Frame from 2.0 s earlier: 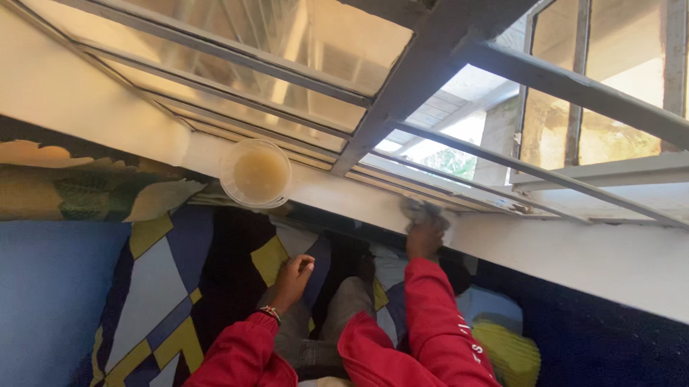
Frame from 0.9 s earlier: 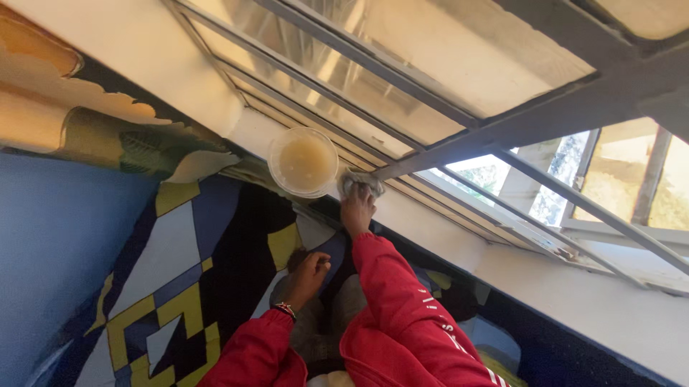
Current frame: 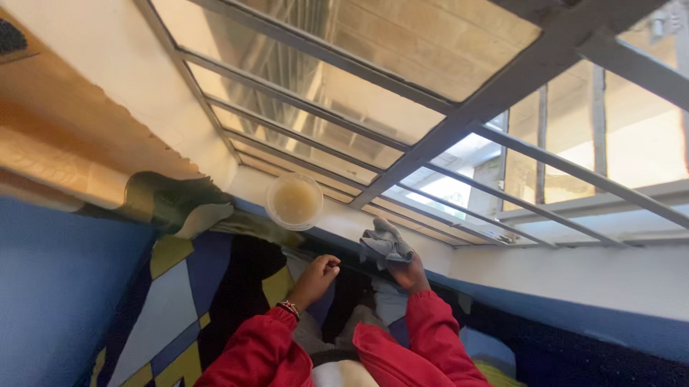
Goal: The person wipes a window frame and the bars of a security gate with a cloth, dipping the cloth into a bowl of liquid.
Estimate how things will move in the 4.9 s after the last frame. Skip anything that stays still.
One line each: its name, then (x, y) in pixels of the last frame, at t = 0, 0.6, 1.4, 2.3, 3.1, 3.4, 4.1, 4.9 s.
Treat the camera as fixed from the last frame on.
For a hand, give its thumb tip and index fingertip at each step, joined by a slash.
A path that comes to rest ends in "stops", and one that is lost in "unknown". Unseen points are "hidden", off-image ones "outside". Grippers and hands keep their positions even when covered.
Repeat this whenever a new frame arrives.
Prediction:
grey cleaning cloth: (385, 244) (320, 259) (333, 251) (185, 193) outside hidden outside (85, 108)
green and yellow patterned curtain: (97, 151) (97, 151) (97, 151) outside outside outside outside outside
left hand: (337, 269)/(337, 261) (304, 248)/(300, 231) (310, 245)/(303, 225) outside outside outside outside outside
right hand: (403, 238)/(388, 230) (349, 272)/(323, 249) (344, 230)/(323, 233) (190, 185)/(168, 168) outside unknown

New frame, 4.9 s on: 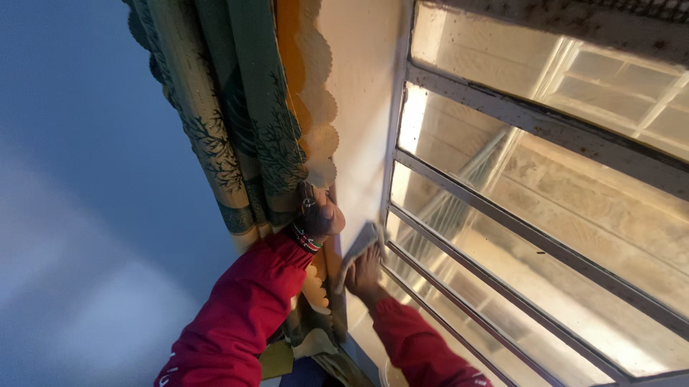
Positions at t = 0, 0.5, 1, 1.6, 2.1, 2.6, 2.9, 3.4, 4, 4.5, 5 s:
grey cleaning cloth: (363, 246) (385, 52) (362, 222) (374, 153) (364, 252) (365, 278) (361, 294) (371, 282) (382, 292) (367, 302) (376, 308)
green and yellow patterned curtain: (248, 134) (248, 123) (249, 121) (257, 130) (245, 126) (231, 133) (250, 128) (268, 148) (283, 161) (287, 172) (287, 188)
left hand: (337, 192)/(320, 179) (337, 189)/(319, 175) (338, 192)/(321, 175) (341, 194)/(323, 175) (342, 198)/(322, 177) (343, 199)/(319, 169) (366, 197)/(342, 148) (388, 214)/(388, 192) (416, 244)/(427, 227) (419, 232)/(433, 217) (416, 225)/(432, 207)
right hand: (350, 260)/(363, 236) (356, 118)/(377, 66) (346, 243)/(361, 214) (356, 182)/(374, 147) (348, 263)/(358, 238) (353, 284)/(367, 264) (345, 299)/(360, 283) (362, 294)/(376, 273) (366, 296)/(380, 278) (361, 303)/(355, 297) (372, 296)/(366, 287)

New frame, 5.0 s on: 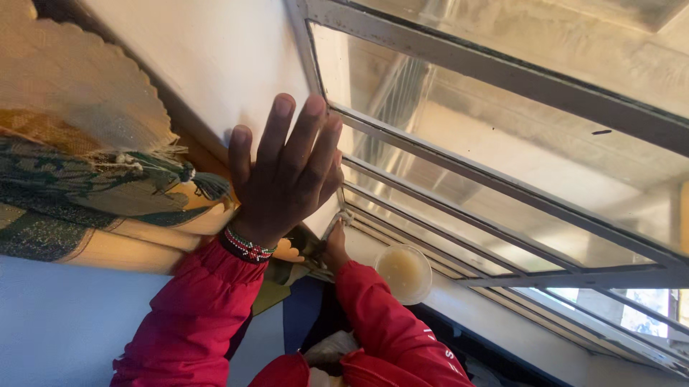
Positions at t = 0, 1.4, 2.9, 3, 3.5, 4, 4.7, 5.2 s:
grey cleaning cloth: (340, 219) (346, 232) (346, 253) (343, 244) (306, 238) (256, 115) (291, 189) (297, 179)
green and yellow patterned curtain: (91, 167) (99, 190) (109, 163) stops
left hand: (324, 153)/(333, 123) (338, 169)/(307, 107) (326, 288)/(327, 281) (338, 279)/(341, 271) (304, 229)/(302, 214) (291, 113)/(262, 91) (299, 173)/(279, 168) (309, 161)/(289, 155)
right hand: (332, 210)/(324, 200) (340, 219)/(324, 211) (392, 228)/(351, 221) (374, 234)/(342, 224) (355, 268)/(353, 241) (316, 172)/(301, 144) (315, 156)/(309, 131) (315, 156)/(310, 130)

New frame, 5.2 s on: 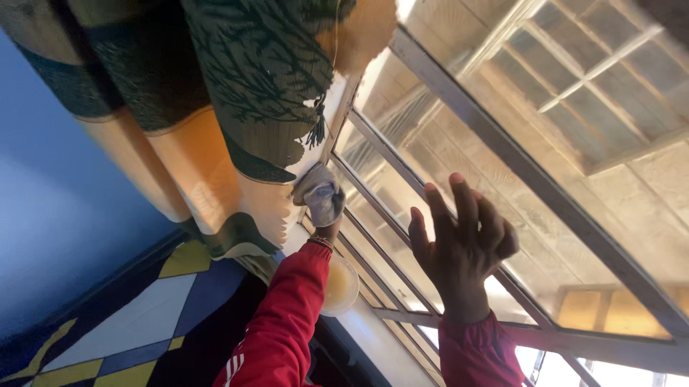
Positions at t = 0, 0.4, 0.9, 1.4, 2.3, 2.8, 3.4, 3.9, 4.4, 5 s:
grey cleaning cloth: (320, 195) (307, 220) (311, 227) (310, 221) (315, 184) (331, 144) outside (358, 63) outside outside
left hand: (338, 185)/(324, 171) (324, 208)/(311, 196) (322, 215)/(312, 203) (321, 217)/(316, 204) (326, 201)/(327, 185) (351, 160)/(351, 142) (411, 46)/(436, 26) (389, 97)/(411, 74) outside outside
right hand: (416, 204)/(430, 185) (403, 219)/(403, 209) (358, 213)/(363, 190) (354, 207)/(361, 185) (344, 222)/(349, 204) (438, 233)/(445, 222) (465, 200)/(498, 182) (463, 204)/(492, 185) (460, 203)/(485, 185) (457, 198)/(480, 182)

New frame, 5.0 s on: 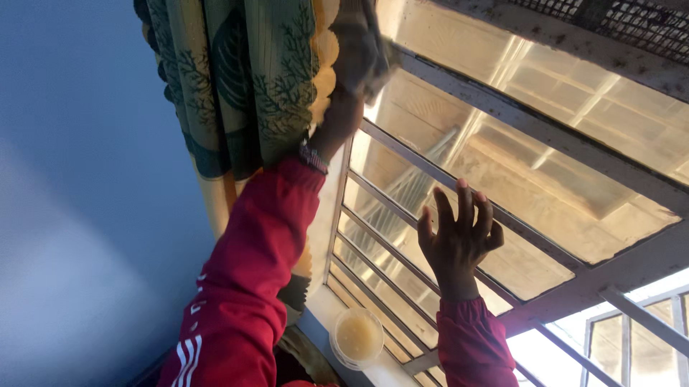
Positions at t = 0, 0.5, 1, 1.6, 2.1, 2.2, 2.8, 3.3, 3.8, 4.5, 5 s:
grey cleaning cloth: (361, 52) (354, 73) (366, 11) outside outside outside outside outside (488, 10) outside outside
left hand: (382, 84)/(381, 60) (352, 111)/(351, 84) (356, 27)/outside (386, 5)/outside outside outside outside outside outside outside outside
right hand: (429, 205)/(440, 191) (427, 200)/(438, 186) (425, 196)/(434, 181) (422, 202)/(433, 188) (417, 219)/(429, 202) (419, 220)/(429, 205) (540, 196)/(605, 184) (539, 177)/(575, 169) (534, 171)/(562, 165) (524, 166)/(550, 163) (523, 173)/(547, 172)

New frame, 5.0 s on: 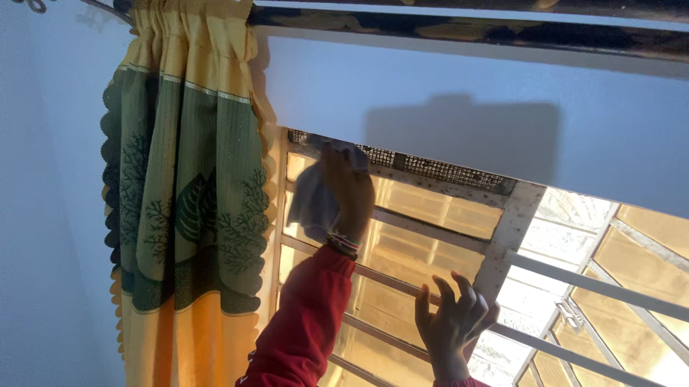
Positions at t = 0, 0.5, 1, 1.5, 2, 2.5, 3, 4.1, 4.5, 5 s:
grey cleaning cloth: (323, 185) (337, 161) (385, 176) (384, 184) (425, 194) (432, 202) (488, 234) (664, 282) outside outside
left hand: (356, 152)/(340, 135) (376, 179)/(379, 174) (401, 169)/(406, 161) (414, 172)/(409, 166) (469, 202)/(445, 178) (489, 214)/(483, 202) (526, 239)/(529, 238) outside outside outside
right hand: (425, 284)/(438, 279) (429, 287)/(442, 283) (428, 291)/(441, 285) (424, 295)/(435, 287) (427, 312)/(435, 301) (418, 317)/(431, 303) (472, 345)/(498, 334) outside outside outside

